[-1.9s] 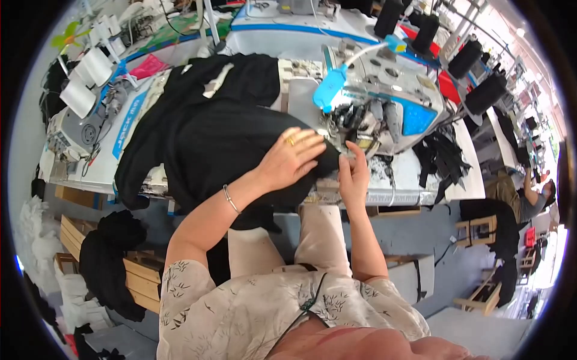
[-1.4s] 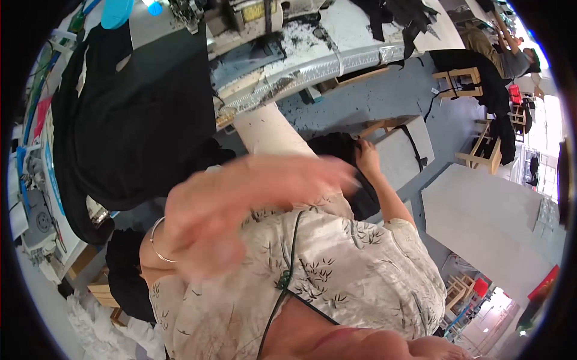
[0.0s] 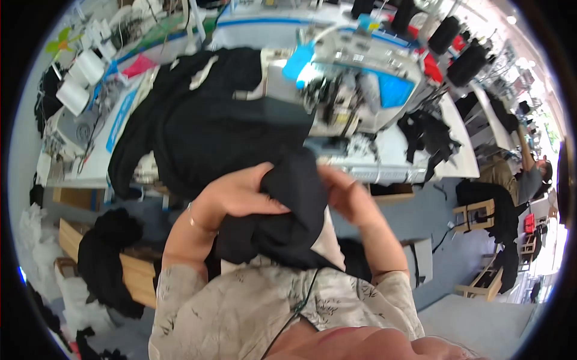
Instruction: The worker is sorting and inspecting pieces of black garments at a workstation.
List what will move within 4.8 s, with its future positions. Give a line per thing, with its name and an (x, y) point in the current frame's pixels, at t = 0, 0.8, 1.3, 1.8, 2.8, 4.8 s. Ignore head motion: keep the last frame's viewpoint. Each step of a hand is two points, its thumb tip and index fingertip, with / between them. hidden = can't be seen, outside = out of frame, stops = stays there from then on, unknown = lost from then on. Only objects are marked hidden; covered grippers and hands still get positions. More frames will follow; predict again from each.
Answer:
black fabric garment panel: (290, 207) (290, 193) (288, 198) (284, 161) (247, 177) (269, 183)
left hand: (284, 204)/(293, 183) (271, 160)/(290, 147) (245, 151)/(250, 153) (172, 179)/(165, 161) (265, 124)/(243, 125) (294, 141)/(299, 123)
right hand: (338, 196)/(321, 165) (298, 199)/(322, 153) (347, 135)/(344, 124) (461, 19)/(452, 15) (277, 148)/(272, 137) (286, 208)/(297, 216)

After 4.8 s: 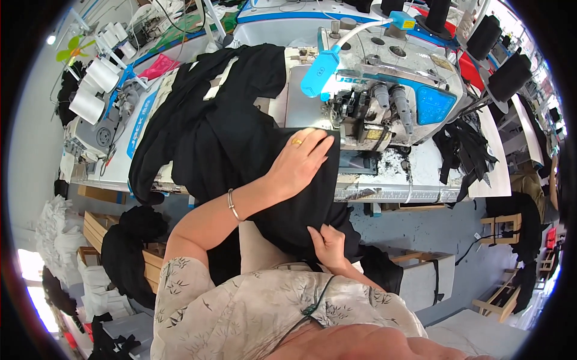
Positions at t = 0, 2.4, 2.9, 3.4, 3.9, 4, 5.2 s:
black fabric garment panel: (293, 202) (264, 168) (286, 176) (290, 173) (285, 161) (284, 162) (271, 152)
left hand: (323, 159)/(329, 140) (289, 208)/(297, 202) (219, 181)/(234, 164) (234, 175)/(250, 166) (245, 150)/(243, 139) (243, 145)/(241, 135) (297, 216)/(297, 211)
right hand: (310, 227)/(321, 236) (296, 197)/(285, 155) (329, 220)/(323, 218) (325, 187)/(319, 182) (319, 206)/(319, 203) (318, 206)/(318, 203) (315, 227)/(311, 222)

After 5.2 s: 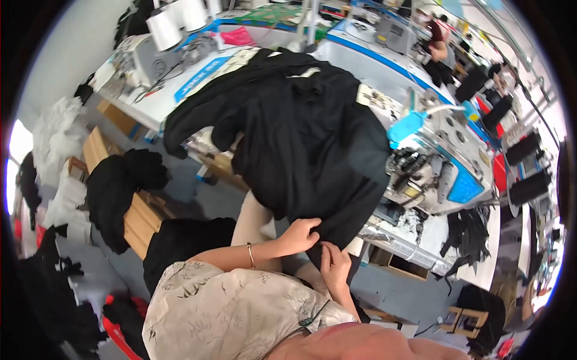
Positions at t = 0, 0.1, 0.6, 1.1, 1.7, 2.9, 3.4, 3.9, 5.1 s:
black fabric garment panel: (320, 166) (319, 166) (310, 185) (299, 204) (249, 197) (334, 209) (336, 178) (337, 156) (343, 239)
left hand: (315, 233)/(317, 229) (304, 231)/(306, 227) (255, 229)/(263, 219) (232, 231)/(241, 222) (205, 241)/(213, 232) (280, 312)/(286, 310) (307, 278)/(316, 275) (352, 230)/(362, 222) (326, 220)/(316, 198)
right hand: (326, 249)/(325, 244) (323, 251)/(321, 246) (282, 268)/(281, 264) (272, 267)/(259, 255) (219, 239)/(221, 233) (361, 225)/(368, 214) (370, 197)/(368, 185) (329, 220)/(329, 205) (445, 289)/(448, 283)

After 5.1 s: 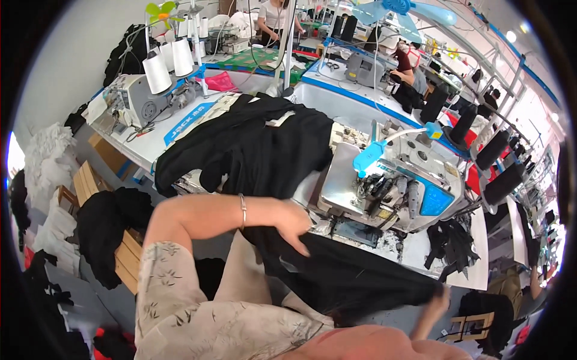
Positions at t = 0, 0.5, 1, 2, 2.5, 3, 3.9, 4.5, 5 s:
black fabric garment panel: (325, 265) (424, 254) (360, 260) (263, 194) (300, 232) (301, 239) (313, 230) (307, 238) (314, 231)
left hand: (305, 248)/(294, 230) (455, 220)/(461, 189) (262, 315)/(275, 291) (260, 134)/(260, 129) (336, 190)/(343, 176) (338, 203)/(345, 194) (345, 191)/(342, 186) (347, 200)/(342, 197) (295, 219)/(283, 206)
right hand: (435, 297)/(436, 291) (461, 303)/(462, 302) (412, 182)/(426, 153) (287, 188)/(290, 180) (315, 242)/(313, 236) (338, 241)/(338, 236) (334, 242)/(334, 244) (324, 255)/(320, 256) (321, 261)/(315, 260)

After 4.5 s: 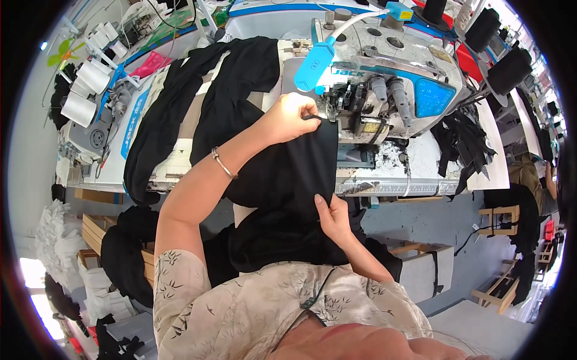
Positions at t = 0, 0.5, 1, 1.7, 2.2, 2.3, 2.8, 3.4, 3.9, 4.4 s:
black fabric garment panel: (288, 184) (293, 174) (280, 151) (281, 166) (282, 168) (282, 170) (282, 179) (286, 155) (290, 166) (277, 142)
left hand: (317, 124)/(309, 123) (266, 170)/(247, 160) (190, 102)/(207, 92) (259, 109)/(265, 97) (257, 167)/(260, 150) (253, 163)/(248, 147) (250, 157)/(233, 153) (260, 92)/(237, 76) (231, 167)/(241, 151) (231, 83)/(248, 72)
right hand: (316, 195)/(314, 196) (314, 206)/(307, 205) (321, 200)/(311, 195) (325, 177)/(315, 167) (293, 219)/(293, 214) (295, 234)/(296, 229) (306, 252)/(308, 250) (335, 155)/(325, 152) (347, 144)/(326, 143) (325, 167)/(306, 162)

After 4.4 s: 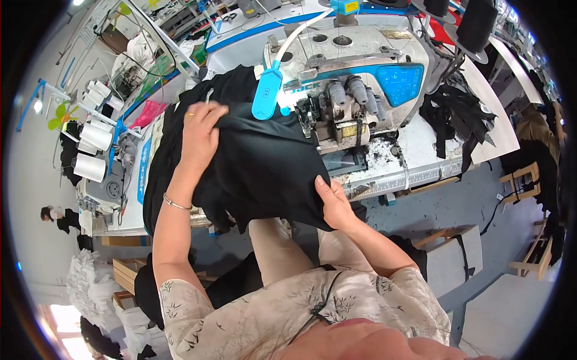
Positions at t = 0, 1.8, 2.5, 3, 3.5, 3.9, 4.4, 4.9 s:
black fabric garment panel: (266, 166) (260, 182) (270, 171) (263, 173) (279, 175) (269, 167) (266, 170) (260, 153)
left hand: (213, 123)/(224, 111) (206, 211)/(220, 198) (251, 189)/(255, 176) (254, 178)/(256, 164) (230, 171)/(238, 148) (242, 170)/(243, 159) (230, 147)/(229, 133) (201, 90)/(196, 92)
right hand: (318, 179)/(300, 178) (314, 182)/(310, 193) (311, 202)/(314, 204) (301, 215)/(304, 215) (320, 229)/(315, 229) (309, 198)/(321, 206) (319, 207)/(314, 209) (315, 184)/(314, 192)

